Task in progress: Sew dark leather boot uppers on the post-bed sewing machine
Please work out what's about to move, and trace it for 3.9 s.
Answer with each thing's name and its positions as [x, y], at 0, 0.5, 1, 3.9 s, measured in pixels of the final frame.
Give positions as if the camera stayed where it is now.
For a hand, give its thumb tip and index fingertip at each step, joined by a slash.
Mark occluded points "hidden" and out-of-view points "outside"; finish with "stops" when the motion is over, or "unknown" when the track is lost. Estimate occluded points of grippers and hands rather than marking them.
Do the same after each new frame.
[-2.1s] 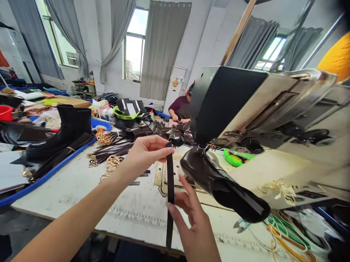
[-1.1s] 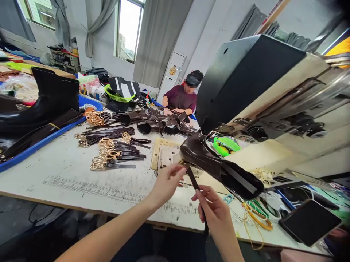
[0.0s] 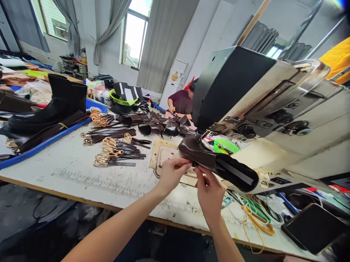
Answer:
long dark leather strip: [196, 167] [195, 164] [202, 179] hidden
dark leather boot upper: [215, 162] [215, 162] [215, 162] [204, 146]
right hand: [197, 169]/[195, 168] [195, 168]/[193, 167] [198, 172]/[191, 170] [214, 152]/[204, 152]

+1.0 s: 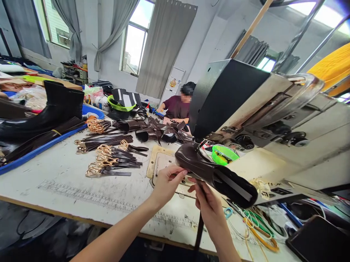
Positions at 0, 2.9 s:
dark leather boot upper: [213, 175] [201, 155]
right hand: [196, 184]/[189, 180] [212, 162]/[202, 161]

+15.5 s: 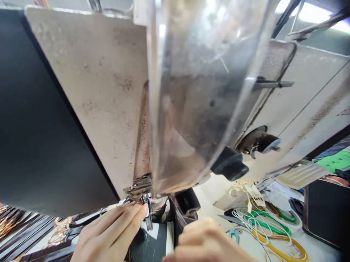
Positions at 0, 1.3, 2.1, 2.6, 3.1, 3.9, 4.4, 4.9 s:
dark leather boot upper: [149, 246] [147, 245] [145, 248] [146, 237] [160, 234] [152, 239] [163, 239] [134, 258]
left hand: [122, 227]/[143, 209] [140, 209]/[146, 208] [142, 211]/[145, 208] [128, 239]/[144, 217] [129, 220]/[141, 208] [125, 210]/[137, 209] unknown
right hand: [172, 252]/outside [152, 210]/[147, 224] [161, 209]/[145, 206] [163, 211]/[153, 218] [189, 186]/[183, 193] [167, 212]/[148, 199] [169, 217]/[160, 226] [157, 240]/[148, 238]

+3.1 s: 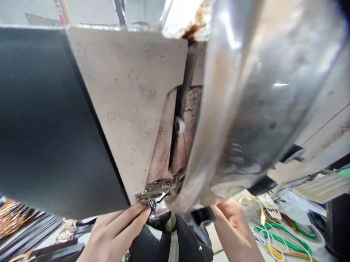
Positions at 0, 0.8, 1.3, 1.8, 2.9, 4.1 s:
dark leather boot upper: [167, 242] [159, 246] [171, 248] outside outside outside
left hand: [135, 224]/[147, 212] [132, 214]/[143, 212] unknown
right hand: [198, 193]/[191, 199] [174, 218]/[155, 204] [177, 225]/[168, 233] [164, 248]/[155, 244] [166, 226]/[162, 242] [170, 254]/[159, 252]

